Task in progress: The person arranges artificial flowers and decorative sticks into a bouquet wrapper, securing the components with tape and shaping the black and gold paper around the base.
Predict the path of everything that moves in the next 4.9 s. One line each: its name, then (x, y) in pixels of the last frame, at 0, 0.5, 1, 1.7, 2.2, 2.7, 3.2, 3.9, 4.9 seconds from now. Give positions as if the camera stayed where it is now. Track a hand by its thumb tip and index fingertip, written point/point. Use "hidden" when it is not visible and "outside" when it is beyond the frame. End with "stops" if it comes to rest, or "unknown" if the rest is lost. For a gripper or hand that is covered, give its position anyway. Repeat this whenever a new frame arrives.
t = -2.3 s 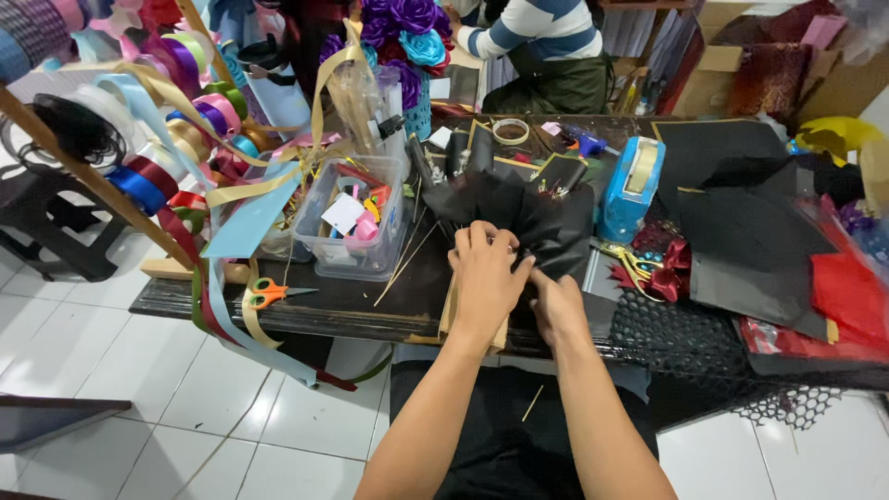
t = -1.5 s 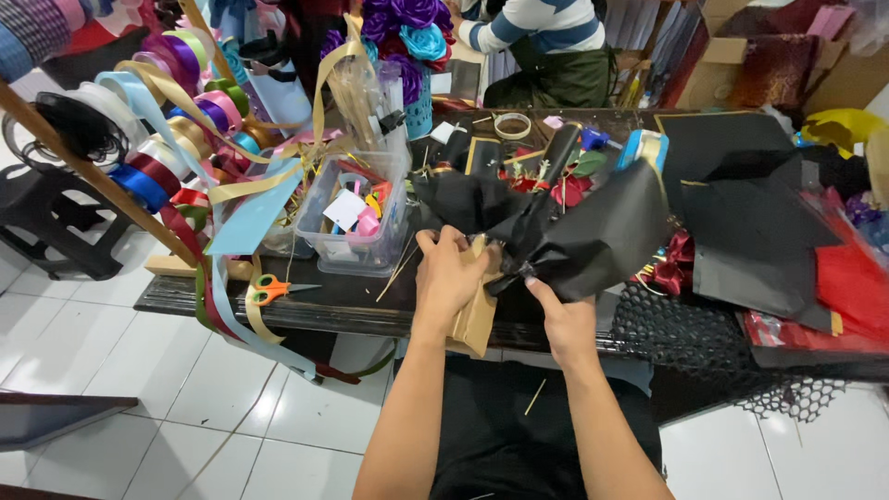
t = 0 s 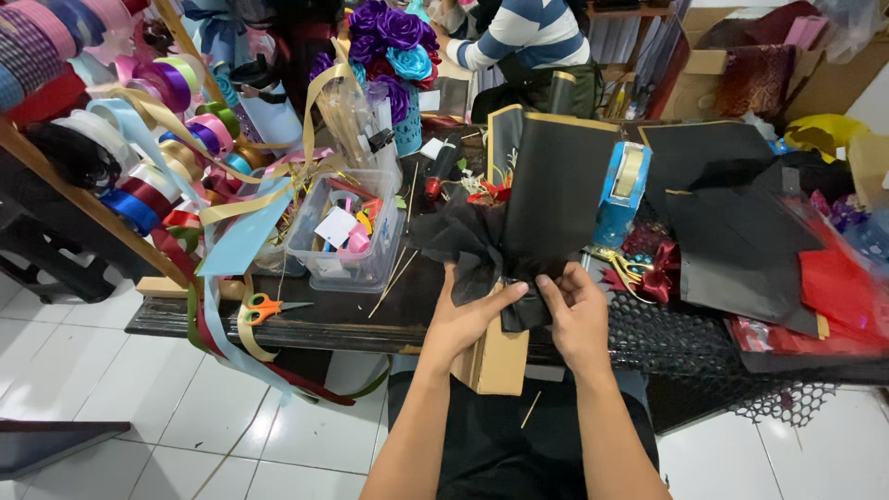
red flower bouquet in black and gold wrapping: (517, 229) (524, 221) (556, 196) (549, 201) (540, 203) (512, 208) (529, 207) (521, 210) (530, 210)
left hand: (532, 277)/(464, 241) (524, 286)/(511, 277) (503, 264)/(481, 213) (509, 280)/(513, 241) (537, 285)/(516, 291) (539, 267)/(495, 252) (520, 277)/(521, 273) (513, 274)/(516, 278) (518, 277)/(521, 268)
right hand: (540, 275)/(541, 274) (546, 274)/(570, 271) (557, 285)/(564, 255) (548, 271)/(575, 233) (567, 262)/(562, 249) (555, 275)/(569, 260) (549, 279)/(561, 285) (552, 279)/(560, 286) (565, 270)/(579, 282)

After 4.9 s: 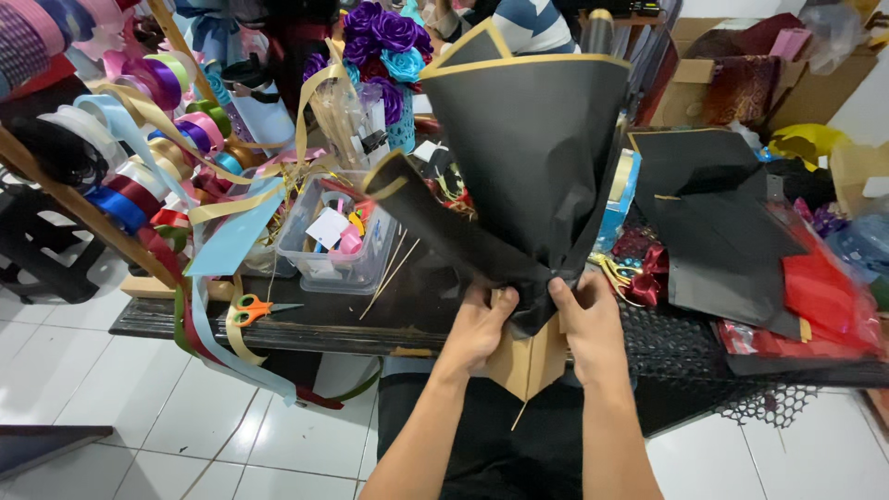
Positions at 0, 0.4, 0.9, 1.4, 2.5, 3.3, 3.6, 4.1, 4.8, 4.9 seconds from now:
red flower bouquet in black and gold wrapping: (522, 215) (541, 212) (529, 222) (538, 214) (529, 286) (536, 299) (545, 301) (544, 307) (488, 247) (496, 242)
left hand: (510, 282)/(513, 273) (518, 266)/(530, 282) (545, 272)/(501, 269) (538, 277)/(494, 256) (530, 354)/(483, 336) (536, 376)/(488, 352) (540, 377)/(489, 343) (534, 374)/(492, 351) (491, 307)/(454, 288) (498, 303)/(463, 284)
right hand: (556, 275)/(570, 288) (542, 268)/(567, 258) (527, 286)/(558, 269) (562, 277)/(579, 238) (498, 169)/(515, 171) (511, 204)/(509, 190) (542, 212)/(542, 215) (520, 209)/(525, 216) (647, 274)/(621, 308) (597, 310)/(592, 324)

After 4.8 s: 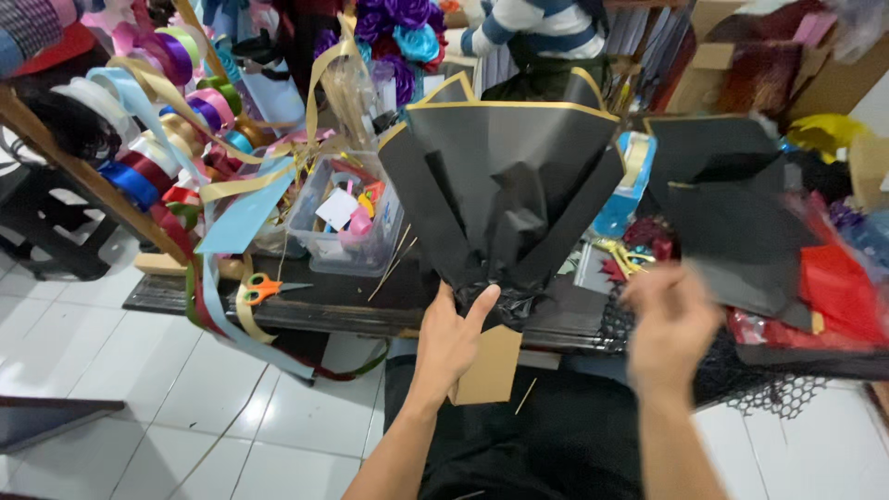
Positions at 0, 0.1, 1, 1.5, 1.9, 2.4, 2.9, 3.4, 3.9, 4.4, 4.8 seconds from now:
red flower bouquet in black and gold wrapping: (497, 229) (506, 224) (531, 244) (530, 243) (532, 245) (532, 242) (528, 235) (522, 175) (519, 204) (491, 210) (464, 204)
left hand: (499, 289)/(462, 270) (507, 285)/(471, 266) (498, 307)/(508, 284) (505, 318)/(493, 319) (507, 312)/(491, 318) (508, 310)/(495, 313) (517, 310)/(495, 307) (503, 245)/(481, 244) (505, 258)/(488, 260) (478, 263)/(462, 265) (456, 262)/(440, 267)
right hand: (658, 259)/(630, 294) (605, 295)/(599, 309) (548, 308)/(563, 278) (537, 311)/(561, 281) (534, 310)/(560, 286) (538, 309)/(560, 296) (533, 304)/(553, 282) (573, 259)/(572, 260) (574, 267)/(566, 283) (658, 225)/(645, 242) (629, 197)/(641, 204)

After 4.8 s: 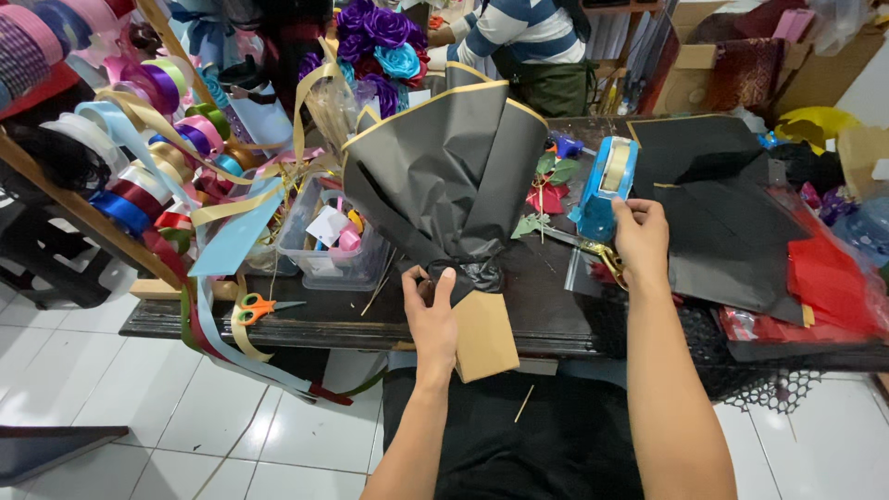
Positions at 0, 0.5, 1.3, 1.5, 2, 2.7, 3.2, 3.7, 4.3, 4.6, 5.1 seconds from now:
red flower bouquet in black and gold wrapping: (451, 215) (460, 225) (457, 226) (455, 224) (460, 221) (470, 217) (469, 217) (462, 214) stops
strip of clear tape: hidden hidden (610, 204) (611, 202) (613, 219) (487, 293) (484, 281) hidden hidden hidden hidden
left hand: (446, 273)/(431, 279) (452, 277)/(437, 283) (452, 278)/(438, 283) (451, 278)/(438, 281) (454, 278)/(438, 282) (472, 281)/(449, 285) (472, 285)/(448, 287) (469, 287)/(446, 289) (475, 287)/(450, 293) (476, 288)/(453, 291) (467, 284)/(455, 287)
right hand: (616, 200)/(628, 207) (607, 181)/(616, 183) (603, 204)/(604, 215) (601, 209)/(604, 218) (616, 229)/(610, 221) (498, 306)/(485, 284) (492, 288)/(490, 275) (490, 289)/(511, 273) (488, 286)/(521, 286) (502, 282)/(521, 290) (483, 285)/(520, 283)

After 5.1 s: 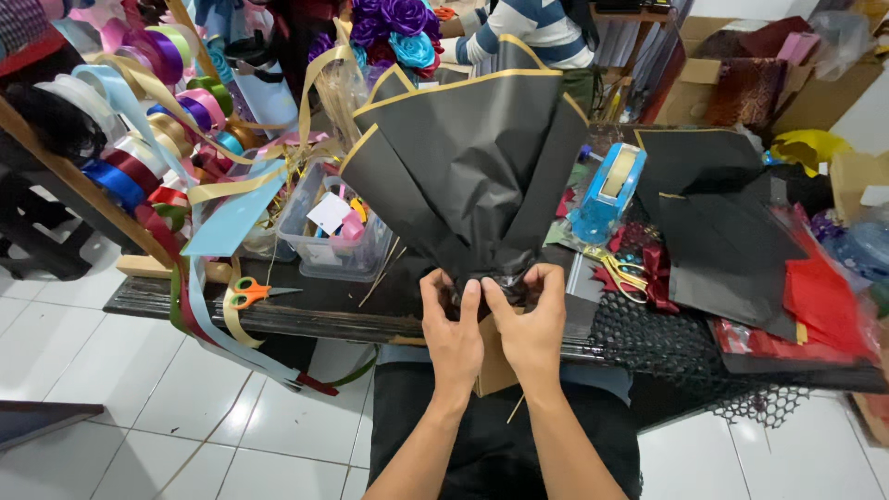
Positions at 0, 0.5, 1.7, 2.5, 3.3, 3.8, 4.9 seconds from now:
red flower bouquet in black and gold wrapping: (472, 208) (459, 211) (477, 199) (521, 190) (517, 214) (534, 255) (537, 271)
left hand: (475, 280)/(462, 283) (457, 275)/(462, 262) (511, 252)/(484, 243) (472, 253)/(446, 232) (471, 268)/(424, 193) (432, 276)/(438, 205) (435, 285)/(463, 220)
right hand: (490, 282)/(526, 283) (478, 308)/(530, 261) (523, 283)/(535, 258) (653, 258)/(668, 251) (665, 247)/(669, 253) (676, 199)/(694, 168) (599, 156)/(606, 145)

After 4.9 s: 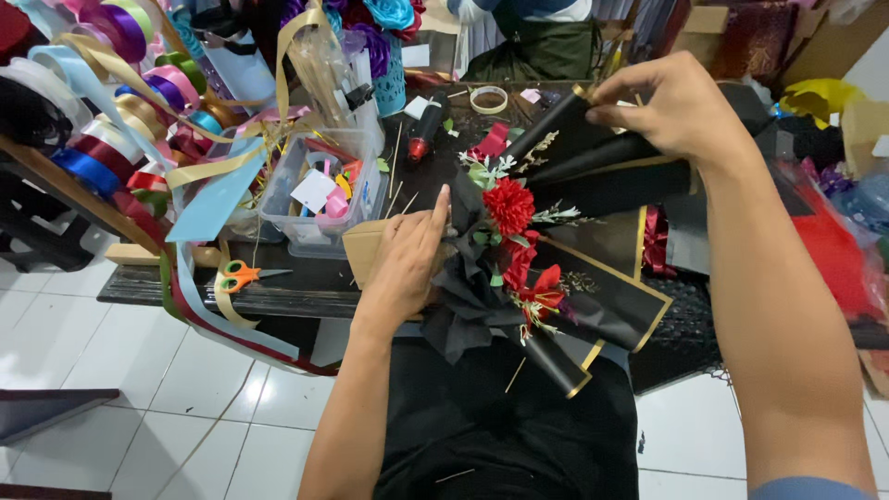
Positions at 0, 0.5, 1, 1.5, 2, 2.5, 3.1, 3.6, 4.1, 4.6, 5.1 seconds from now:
red flower bouquet in black and gold wrapping: (525, 243) (510, 217) (474, 201) (475, 206) (481, 219) (490, 240) (492, 248) (500, 254) (501, 256) (495, 252) (465, 226)
left hand: (421, 262)/(445, 193) (445, 270)/(424, 183) (421, 262)/(374, 186) (435, 255)/(377, 190) (410, 270)/(383, 193) (405, 265)/(415, 204) (419, 281)/(408, 214) (418, 286)/(420, 217) (422, 281)/(421, 218) (427, 306)/(413, 219) (409, 274)/(371, 211)
right hand: (587, 117)/(595, 106) (631, 100)/(634, 79) (611, 230)/(621, 228) (613, 232)/(630, 228) (637, 229)/(646, 220) (592, 235)/(598, 235) (607, 208)/(615, 202) (629, 167)/(655, 164) (636, 150)/(642, 146) (623, 164)/(629, 169) (629, 223)/(630, 220)

